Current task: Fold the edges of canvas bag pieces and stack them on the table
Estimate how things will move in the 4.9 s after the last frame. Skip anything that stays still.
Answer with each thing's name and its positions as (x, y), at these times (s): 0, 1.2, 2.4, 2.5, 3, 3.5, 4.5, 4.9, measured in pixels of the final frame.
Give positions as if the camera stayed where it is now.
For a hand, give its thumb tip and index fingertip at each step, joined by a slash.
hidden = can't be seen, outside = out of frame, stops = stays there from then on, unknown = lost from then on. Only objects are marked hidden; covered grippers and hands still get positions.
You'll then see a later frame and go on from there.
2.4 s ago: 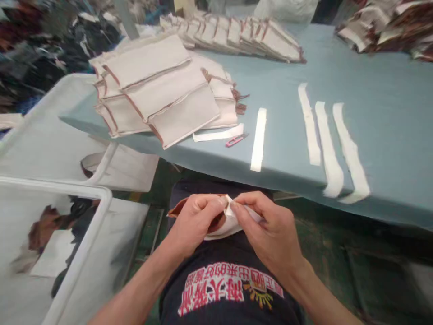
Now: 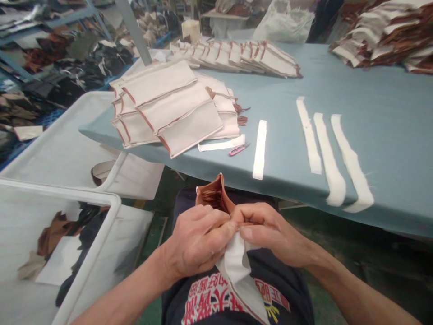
cream canvas bag piece with brown lining: (229, 244) (239, 258) (261, 264) (260, 264) (257, 256) (257, 264) (255, 259) (256, 259)
left hand: (224, 236)/(241, 229) (259, 250)/(232, 264) (262, 255)/(255, 256) (262, 250)/(255, 252) (242, 230)/(241, 240) (247, 241)/(250, 253) (234, 224)/(243, 224) (246, 238)/(230, 243)
right hand: (236, 232)/(243, 238) (241, 266)/(275, 265) (280, 204)/(287, 214) (275, 202)/(281, 213) (267, 231)/(268, 228) (247, 241)/(268, 245) (246, 217)/(264, 235) (250, 229)/(257, 243)

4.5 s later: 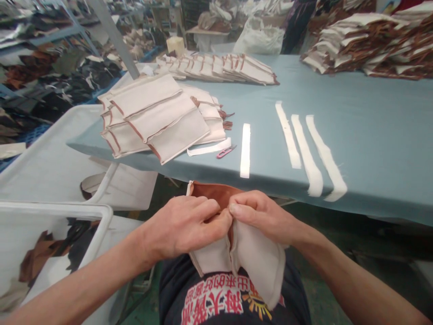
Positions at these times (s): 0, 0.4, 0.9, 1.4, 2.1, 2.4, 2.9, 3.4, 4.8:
cream canvas bag piece with brown lining: (237, 246) (237, 245) (216, 238) (226, 250) (235, 254) (236, 251) (223, 253) (215, 258) (224, 228)
left hand: (218, 217)/(227, 217) (227, 227)/(215, 235) (232, 229)/(210, 245) (197, 186)/(201, 221) (223, 219)/(220, 227) (219, 212)/(221, 221) (232, 216)/(222, 230) (225, 221)/(217, 237) (219, 203)/(222, 207)
right hand: (225, 208)/(245, 225) (231, 219)/(239, 232) (236, 230)/(250, 248) (254, 205)/(270, 221) (251, 199)/(258, 208) (256, 198)/(259, 207) (234, 216)/(236, 218) (236, 212)/(233, 224) (233, 202)/(238, 210)

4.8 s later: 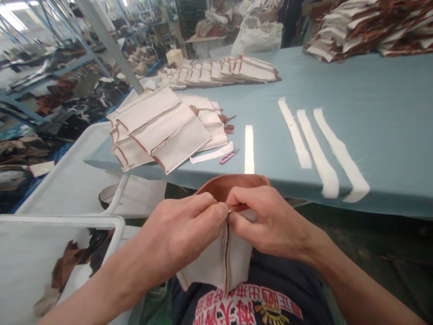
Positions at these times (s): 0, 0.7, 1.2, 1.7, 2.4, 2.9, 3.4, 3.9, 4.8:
cream canvas bag piece with brown lining: (223, 244) (211, 263) (205, 262) (201, 266) (221, 264) (220, 269) (213, 278) (212, 274) (228, 239)
left hand: (217, 217)/(221, 220) (208, 230)/(219, 231) (209, 233)/(206, 238) (196, 239)/(192, 245) (215, 229)/(212, 236) (215, 222)/(212, 234) (211, 229)/(210, 242) (211, 215)/(200, 233) (219, 212)/(224, 214)
right hand: (232, 214)/(238, 223) (226, 226)/(230, 233) (230, 227)/(225, 238) (225, 234)/(236, 250) (233, 201)/(238, 216) (232, 228)/(235, 226) (219, 224)/(228, 236) (205, 201)/(219, 215) (236, 240)/(234, 233)

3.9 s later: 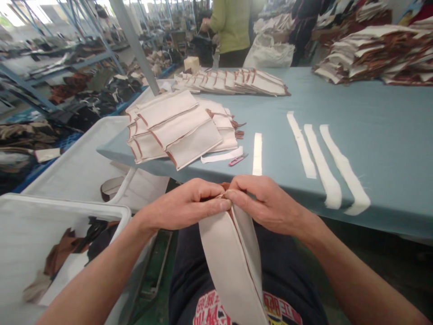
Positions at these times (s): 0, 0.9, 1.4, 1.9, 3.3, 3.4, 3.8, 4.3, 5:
cream canvas bag piece with brown lining: (232, 255) (239, 233) (219, 214) (215, 210) (229, 239) (231, 243) (228, 243) (229, 241) (224, 231)
white fabric strip: (223, 156) (223, 156) (223, 156) (223, 156) (231, 206) (229, 210) (223, 213) (237, 200) (247, 248)
left hand: (233, 203)/(220, 220) (232, 207)/(235, 211) (212, 206)/(216, 219) (205, 198)/(212, 210) (230, 210)/(227, 226) (225, 210)/(223, 227) (223, 211)/(226, 223) (215, 211)/(224, 212) (225, 210)/(224, 233)
right hand: (226, 192)/(237, 206) (247, 234)/(244, 228) (244, 154)/(242, 152) (236, 151)/(236, 153) (240, 196)/(227, 201) (239, 204)/(235, 216) (229, 215)/(223, 203) (237, 195)/(232, 203) (242, 229)/(245, 246)

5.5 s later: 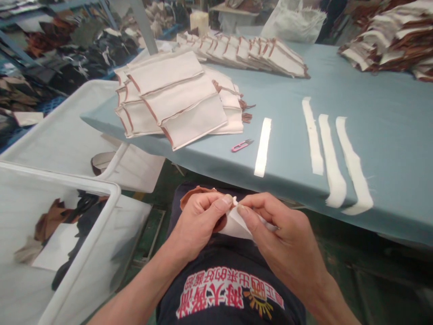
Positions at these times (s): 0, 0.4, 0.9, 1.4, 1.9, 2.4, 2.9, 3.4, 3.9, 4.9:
cream canvas bag piece with brown lining: (222, 218) (218, 219) (219, 218) (220, 212) (218, 212) (236, 240) (242, 246) (234, 219) (230, 216) (249, 232)
white fabric strip: (242, 221) (239, 222) (240, 220) (247, 215) (241, 222) (245, 241) (257, 245) (249, 227) (242, 233) (248, 259)
left hand: (235, 196)/(225, 220) (231, 198)/(221, 222) (231, 197)/(219, 222) (241, 206)/(236, 214) (227, 216)/(234, 220) (227, 221)/(225, 227) (244, 213)/(233, 221) (237, 198)/(236, 207) (233, 194)/(229, 205) (243, 226)/(245, 214)
right hand: (243, 208)/(238, 214) (238, 209)/(234, 213) (238, 207)/(235, 211) (239, 203)/(236, 207) (235, 205)/(240, 210) (228, 217)/(245, 225) (237, 218)/(246, 224) (254, 230)/(254, 238) (306, 243)/(298, 230) (247, 225)/(261, 229)

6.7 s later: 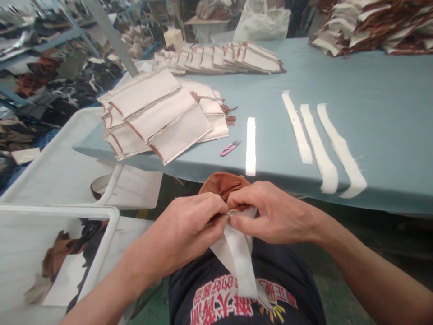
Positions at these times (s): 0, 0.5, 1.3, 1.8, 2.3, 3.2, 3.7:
cream canvas bag piece with brown lining: (227, 230) (228, 229) (235, 200) (237, 234) (234, 239) (220, 233) (219, 233)
white fabric strip: (242, 256) (243, 259) (248, 268) (251, 274) (256, 275) (247, 259) (247, 266)
left hand: (222, 215)/(221, 225) (222, 226)/(232, 221) (234, 230)/(225, 239) (240, 240)/(220, 252) (235, 234)/(224, 245) (231, 213)/(206, 236) (226, 211)/(217, 238)
right hand: (237, 217)/(245, 224) (233, 222)/(238, 227) (243, 223)/(253, 238) (269, 235)/(250, 243) (234, 225)/(259, 236) (225, 215)/(239, 214) (217, 249)/(220, 242)

